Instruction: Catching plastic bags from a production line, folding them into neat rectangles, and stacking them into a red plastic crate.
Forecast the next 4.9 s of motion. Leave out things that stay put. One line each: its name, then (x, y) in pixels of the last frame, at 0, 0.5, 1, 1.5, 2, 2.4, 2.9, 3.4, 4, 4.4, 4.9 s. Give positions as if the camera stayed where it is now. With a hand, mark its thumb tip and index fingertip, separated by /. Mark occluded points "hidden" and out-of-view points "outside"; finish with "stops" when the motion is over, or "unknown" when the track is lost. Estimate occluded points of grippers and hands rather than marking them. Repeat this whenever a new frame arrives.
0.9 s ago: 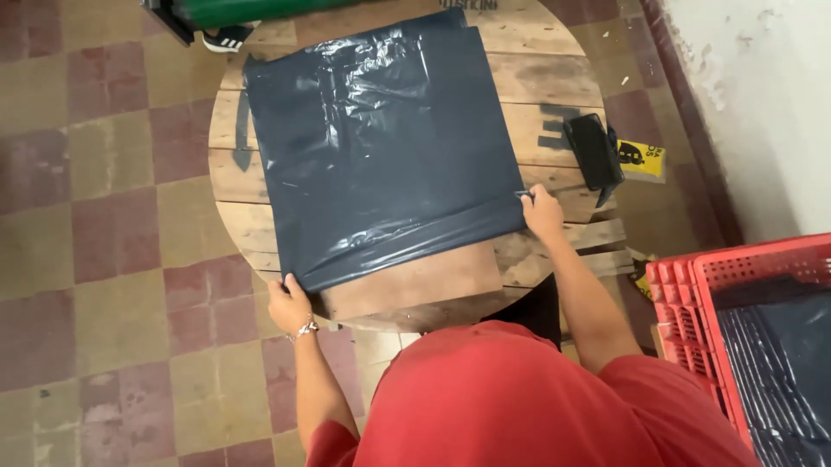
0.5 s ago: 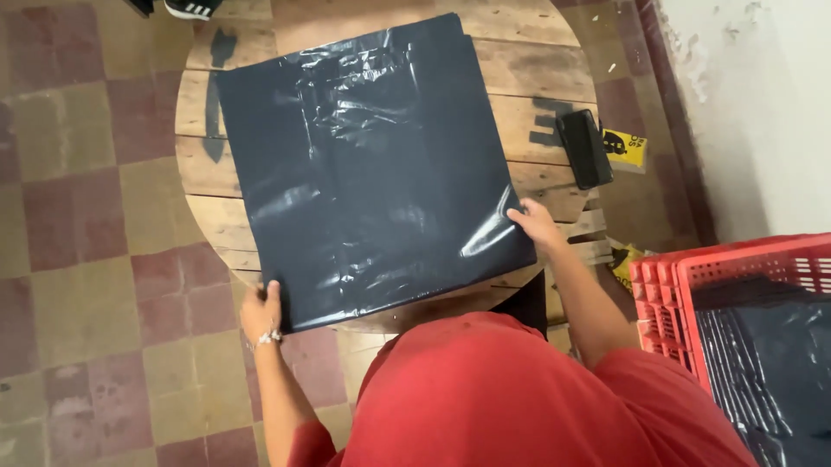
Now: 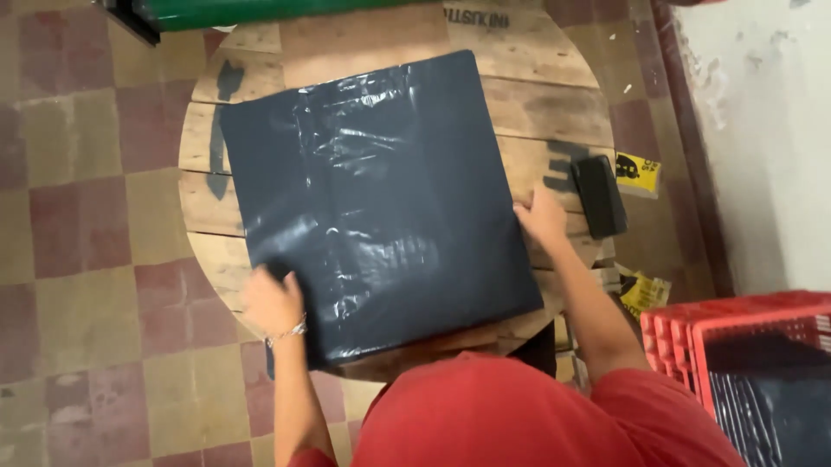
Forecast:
black plastic bag: (379, 208) (380, 202) (376, 203) (370, 226) (374, 233) (377, 237) (370, 244) (376, 256) (375, 242) (379, 240) (377, 247)
left hand: (294, 274)/(267, 268) (382, 184)/(362, 159) (295, 140)/(321, 144) (239, 167)/(264, 176) (319, 182)/(301, 156) (254, 178)/(251, 165) (258, 283)/(258, 278) (288, 315)/(288, 310) (370, 285)/(352, 253) (288, 200)/(274, 202) (312, 201)/(296, 190)
right hand: (513, 204)/(526, 191) (425, 86)/(424, 51) (427, 85)/(434, 63) (455, 171)/(456, 173) (408, 179)/(411, 143) (456, 132)/(455, 123) (506, 231)/(505, 228) (500, 272)/(499, 273) (409, 281)/(406, 244) (459, 179)/(479, 172) (431, 185)/(444, 180)

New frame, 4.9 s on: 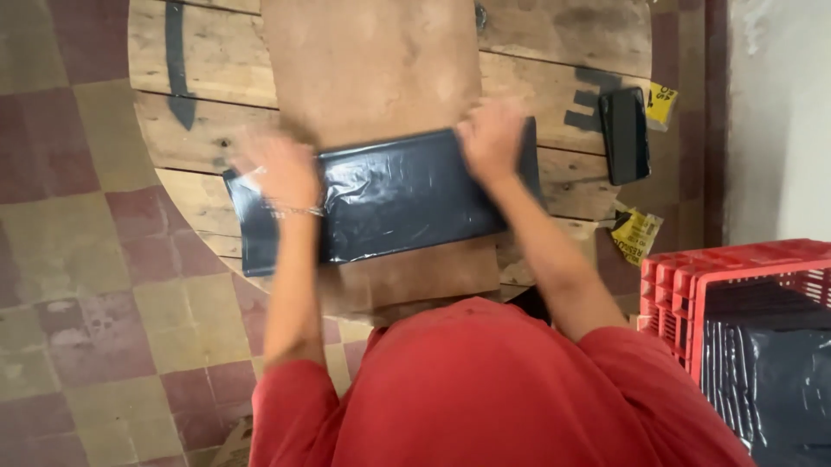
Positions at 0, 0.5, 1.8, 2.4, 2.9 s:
black plastic bag: (387, 197) (401, 192) (452, 193) (457, 199) (634, 317)
left hand: (307, 140)/(287, 127) (298, 205)/(256, 176) (377, 209)/(371, 217) (425, 172)/(405, 162) (574, 336)/(569, 325)
right hand: (452, 123)/(467, 118) (499, 167)/(527, 127) (459, 259)/(460, 247) (474, 270)/(484, 258) (659, 319)/(682, 280)

